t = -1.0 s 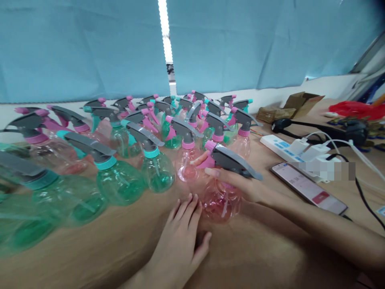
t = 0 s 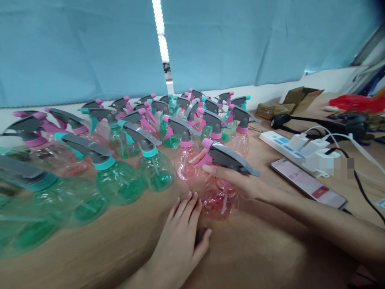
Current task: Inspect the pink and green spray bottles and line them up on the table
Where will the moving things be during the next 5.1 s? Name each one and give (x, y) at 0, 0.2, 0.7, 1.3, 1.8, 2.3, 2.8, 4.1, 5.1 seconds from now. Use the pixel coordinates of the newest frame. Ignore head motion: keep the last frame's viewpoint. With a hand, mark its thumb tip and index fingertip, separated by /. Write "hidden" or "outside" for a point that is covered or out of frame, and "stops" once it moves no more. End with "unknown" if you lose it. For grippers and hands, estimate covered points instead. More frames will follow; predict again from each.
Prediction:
pink spray bottle: (219, 188) (220, 188) (221, 187) (222, 187) (221, 187) (222, 187) (222, 187) (223, 188) (296, 161)
left hand: (205, 230)/(203, 207) (205, 230)/(203, 207) (206, 230)/(204, 207) (205, 230)/(204, 207) (206, 230)/(204, 207) (205, 230)/(204, 207) (205, 231)/(203, 207) (204, 230)/(204, 207) (213, 231)/(214, 209)
right hand: (203, 169)/(211, 170) (204, 170)/(210, 173) (202, 166)/(219, 169) (204, 169)/(213, 171) (206, 172)/(211, 176) (205, 170)/(203, 173) (205, 169)/(213, 175) (205, 170)/(206, 162) (294, 156)/(286, 147)

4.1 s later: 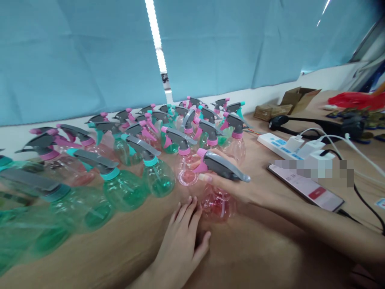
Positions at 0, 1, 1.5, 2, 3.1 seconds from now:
pink spray bottle: (218, 194) (285, 166) (262, 134) (254, 137) (255, 139)
left hand: (204, 233)/(204, 211) (212, 234)/(214, 213) (238, 219)/(239, 200) stops
right hand: (201, 178)/(202, 170) (284, 162)/(277, 152) (258, 126)/(260, 127) (249, 130)/(250, 129) (286, 179)/(285, 169)

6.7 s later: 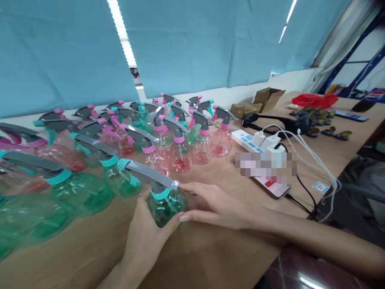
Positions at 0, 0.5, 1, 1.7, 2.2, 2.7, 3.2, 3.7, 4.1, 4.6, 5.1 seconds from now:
green spray bottle: (165, 202) (172, 194) (180, 188) (180, 188) (205, 192) (235, 197) (228, 203) (222, 180) (202, 170) (169, 169) (160, 162)
left hand: (179, 208)/(152, 190) (168, 217)/(147, 188) (213, 233)/(219, 217) (197, 250)/(204, 254) unknown
right hand: (184, 223)/(174, 188) (214, 205)/(211, 193) (287, 205)/(301, 206) (268, 207)/(273, 196) (249, 213)/(252, 199) (230, 211)/(223, 177) (215, 216)/(214, 187) (208, 174)/(204, 167) (188, 173)/(191, 164) (162, 177)/(166, 176) (154, 176)/(171, 178)

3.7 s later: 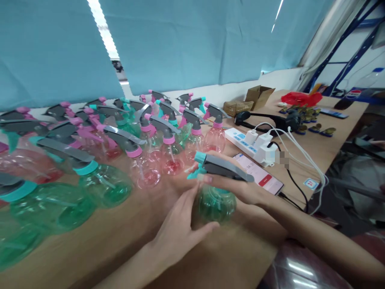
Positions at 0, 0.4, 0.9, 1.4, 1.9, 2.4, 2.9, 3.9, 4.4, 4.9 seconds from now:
green spray bottle: (217, 195) (191, 186) (143, 192) hidden (118, 198) (110, 196) (118, 199) (126, 201) (116, 205) (110, 211)
left hand: (212, 223)/(203, 186) (185, 233)/(183, 201) (169, 245)/(161, 211) (167, 244)/(161, 210) (164, 245)/(160, 211) (165, 247)/(163, 213) stops
right hand: (201, 181)/(196, 173) (178, 181)/(181, 170) (146, 189)/(152, 186) (136, 189)/(157, 190) (139, 195)/(139, 188) (145, 197)/(145, 188) (150, 196)/(137, 189) (160, 193)/(157, 195) (151, 191)/(159, 190) (150, 193)/(138, 186)

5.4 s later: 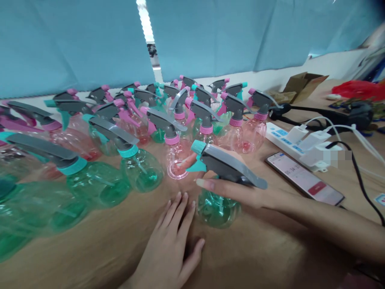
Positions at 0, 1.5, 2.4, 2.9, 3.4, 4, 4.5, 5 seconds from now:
right hand: (201, 184)/(186, 170) (202, 177)/(207, 177) (205, 182)/(188, 174) unknown

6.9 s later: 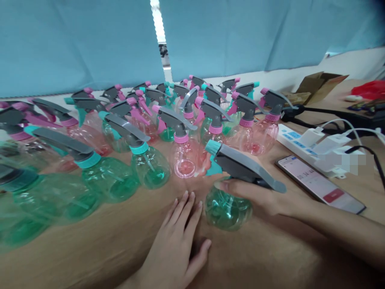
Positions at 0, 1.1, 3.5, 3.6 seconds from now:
right hand: (217, 184)/(218, 192) (216, 182)/(199, 163) (216, 180)/(203, 169) (217, 180)/(201, 166)

